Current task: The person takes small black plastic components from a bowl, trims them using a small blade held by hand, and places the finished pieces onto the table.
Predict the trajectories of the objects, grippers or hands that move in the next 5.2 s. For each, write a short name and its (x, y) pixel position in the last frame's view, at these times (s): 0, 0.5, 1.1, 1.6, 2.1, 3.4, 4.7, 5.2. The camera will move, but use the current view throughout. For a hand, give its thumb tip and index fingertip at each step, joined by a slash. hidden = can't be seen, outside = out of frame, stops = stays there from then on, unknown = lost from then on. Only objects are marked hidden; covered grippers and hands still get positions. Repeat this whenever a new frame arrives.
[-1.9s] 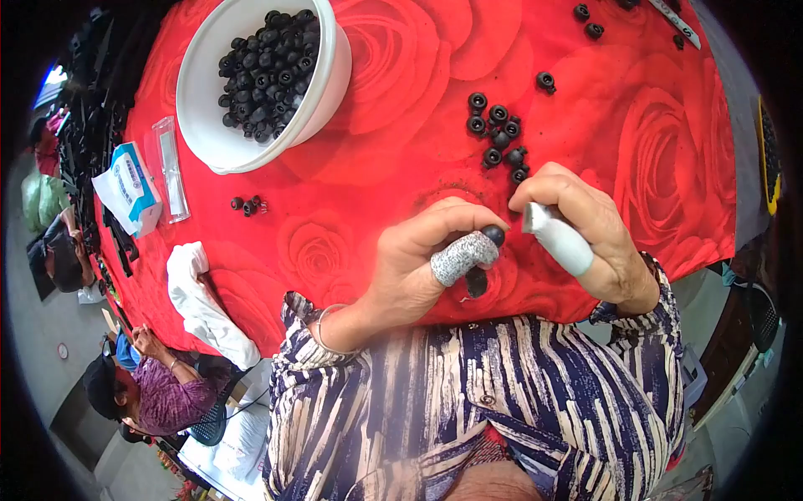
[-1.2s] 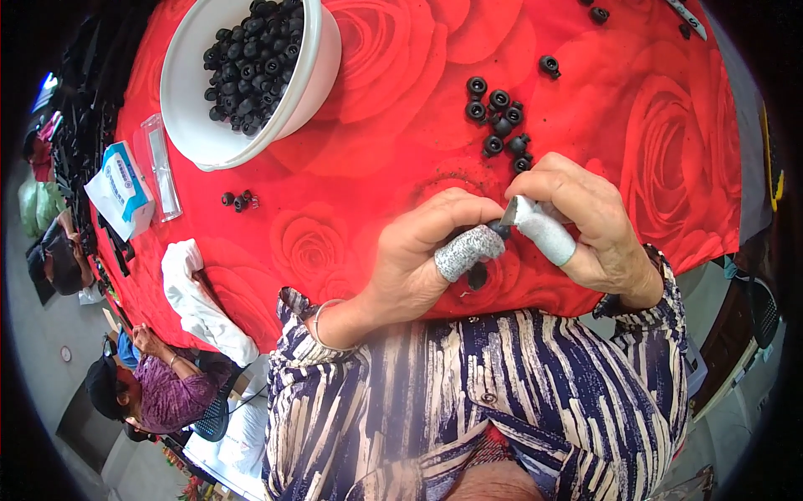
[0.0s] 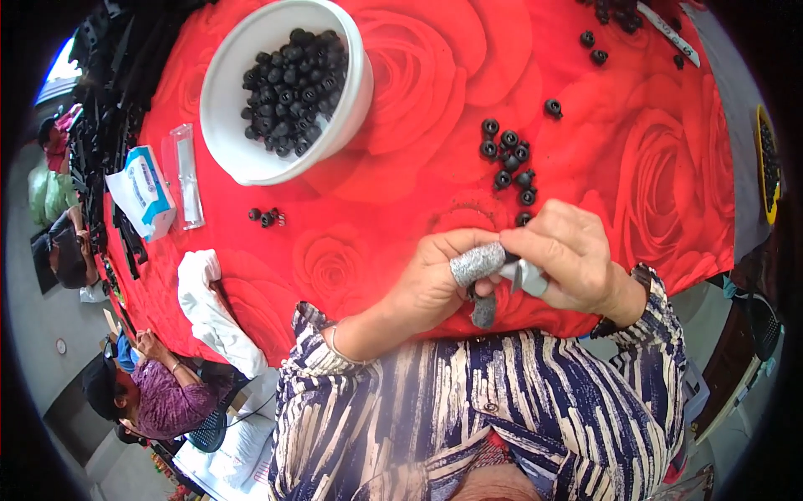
small metal trimming blade: (519, 274) (554, 282) (582, 237) (555, 239) (546, 267) (531, 238) (515, 243) (518, 251)
small round black plastic component: (503, 179) (503, 179) (497, 175) (503, 221) (513, 258) (504, 255) (506, 260) (512, 265)
left hand: (488, 254)/(507, 243) (464, 238)/(476, 221) (486, 201)/(483, 175) (488, 229)/(500, 213) (493, 263)/(510, 259) (496, 269)/(511, 247) stops
right hand: (514, 266)/(509, 234) (516, 259)/(531, 246) (549, 212)/(569, 198) (528, 239)/(533, 208) (509, 280)/(507, 246) (532, 257)/(522, 227) (525, 256)/(521, 230) (528, 253)/(525, 233)

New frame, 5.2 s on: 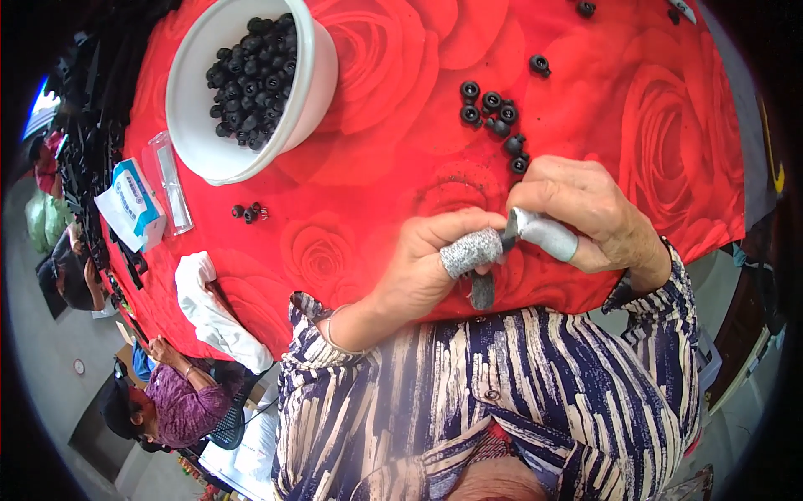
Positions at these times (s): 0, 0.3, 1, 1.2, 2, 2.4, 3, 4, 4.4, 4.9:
small metal trimming blade: (512, 224) (515, 279) (548, 275) (551, 277) (572, 229) (575, 208) (555, 213) (570, 241) (561, 280) (558, 203)
small round black plastic component: (507, 239) (467, 203) (509, 226) (507, 222) (166, 116) hidden hidden hidden hidden hidden
small round black plastic component: (470, 114) (470, 114) (470, 114) (470, 114) (470, 114) (488, 142) (512, 188) (517, 236) (515, 222) (501, 213)
left hand: (486, 248)/(509, 223) (448, 210)/(477, 189) (492, 230)/(511, 215) (492, 230)/(512, 213) (170, 140)/(150, 121) (459, 134)/(461, 110) (487, 180)/(503, 166) (493, 235)/(514, 229) (490, 228)/(506, 202) (482, 226)/(500, 195)
right hand: (523, 225)/(518, 204) (525, 278)/(515, 258) (513, 246)/(511, 211) (514, 242)/(513, 209) (530, 195)/(547, 180) (544, 174)/(556, 157) (517, 211)/(530, 175) (516, 262)/(515, 224) (524, 242)/(520, 207) (541, 245)/(537, 182)

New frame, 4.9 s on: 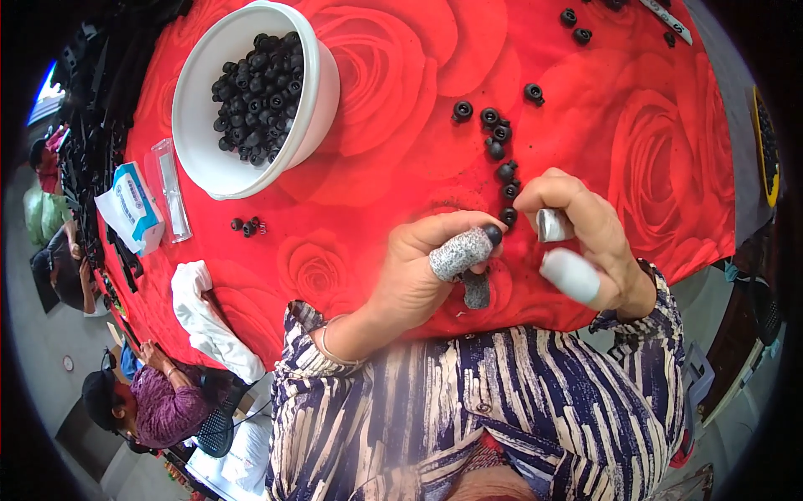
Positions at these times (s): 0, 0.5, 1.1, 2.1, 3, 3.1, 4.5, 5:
small metal trimming blade: (547, 225) (509, 220) (508, 223) (524, 269) (504, 215) stops
right hand: (530, 265)/(527, 206) (520, 231)/(508, 202) (518, 235)/(509, 205) (511, 246)/(506, 216) (516, 226)/(508, 200) (515, 228)/(508, 201) (520, 233)/(513, 200) (520, 225)/(511, 199)

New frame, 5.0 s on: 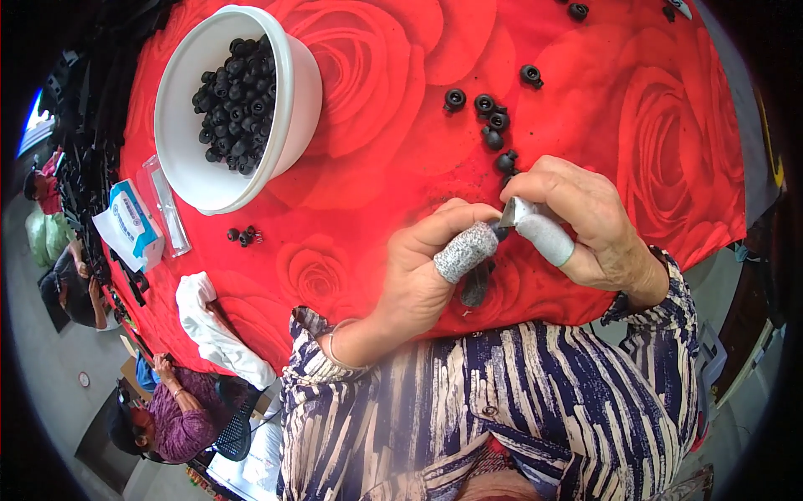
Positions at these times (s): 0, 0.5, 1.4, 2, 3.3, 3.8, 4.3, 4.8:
small metal trimming blade: (509, 213) (509, 213) (509, 210) (507, 239) (578, 267) (602, 225) (555, 250) (545, 235)
small round black plastic component: (510, 207) (510, 207) (510, 207) (510, 207) (510, 207) (511, 203) (502, 223) (506, 230)
left hand: (487, 245)/(500, 213) (488, 244)/(498, 213) (485, 240)/(499, 214) (480, 233)/(494, 207) (184, 154)/(173, 134) (502, 205)/(503, 187) (469, 214)/(490, 184) (477, 236)/(498, 206)
right hand: (524, 218)/(513, 192) (524, 220)/(513, 194) (520, 226)/(515, 197) (521, 237)/(516, 212) (536, 214)/(559, 201) (565, 181)/(586, 162) (514, 240)/(514, 209) (518, 233)/(506, 202)

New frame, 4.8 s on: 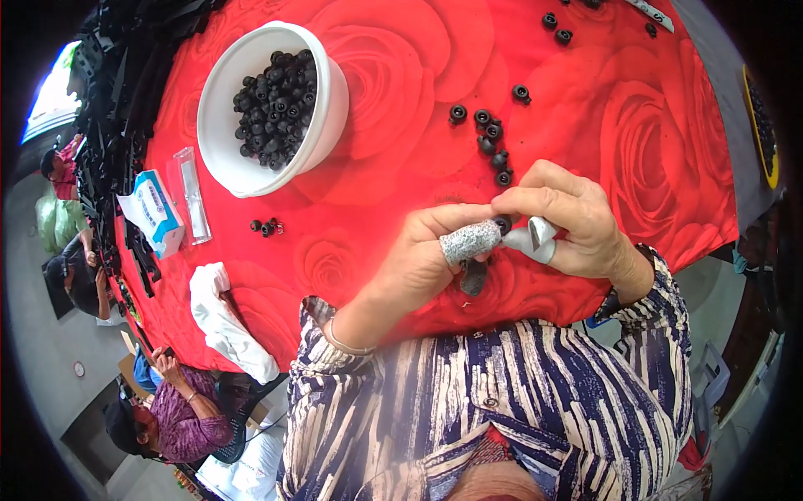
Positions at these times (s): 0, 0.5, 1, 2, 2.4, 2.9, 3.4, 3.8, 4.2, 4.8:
small metal trimming blade: (537, 233) (550, 269) (538, 215) (508, 215) (509, 225) (523, 234) (536, 258) (510, 209) (510, 216) (525, 219)
left hand: (477, 233)/(496, 209) (496, 246)/(508, 231) (483, 236)/(494, 211) (490, 247)/(497, 217) (483, 239)/(496, 218) (480, 234)/(499, 211) (484, 232)/(500, 212) (488, 242)/(502, 218) (490, 243)/(504, 219) (474, 223)/(494, 204)
right hand: (514, 233)/(501, 202) (517, 251)/(503, 220) (525, 242)/(516, 189) (523, 223)/(511, 191) (522, 237)/(514, 210) (516, 238)/(504, 201) (512, 239)/(512, 212) (521, 219)/(512, 190) (522, 225)/(514, 199) (530, 238)/(515, 199)

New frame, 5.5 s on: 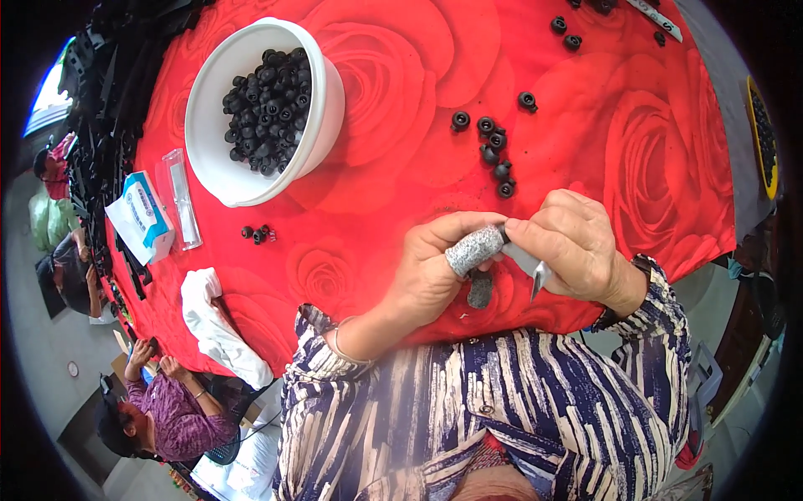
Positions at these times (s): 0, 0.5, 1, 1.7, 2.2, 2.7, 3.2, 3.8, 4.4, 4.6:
small metal trimming blade: (540, 278) (536, 241) (530, 297) (538, 286) (541, 303) (516, 225) (512, 229) (535, 240) (534, 284) (538, 298)
small round black plastic component: (502, 233) (508, 234) (514, 274) (506, 246) (508, 246) (501, 243) (503, 243) (491, 228) (506, 235) (503, 231)
left hand: (485, 245)/(503, 222) (497, 257)/(505, 223) (501, 269)/(507, 253) (490, 249)/(511, 233) (488, 252)/(507, 232) (482, 247)/(502, 225) (481, 248)/(503, 222) (472, 234)/(493, 215) (494, 238)/(516, 229) (488, 234)/(504, 219)
right hand: (517, 249)/(511, 225) (510, 252)/(515, 224) (519, 281)/(511, 250) (523, 261)/(507, 227) (539, 268)/(516, 237) (527, 238)/(520, 207) (523, 240)/(519, 209) (526, 260)/(521, 226) (519, 247)/(515, 226) (521, 252)/(522, 241)

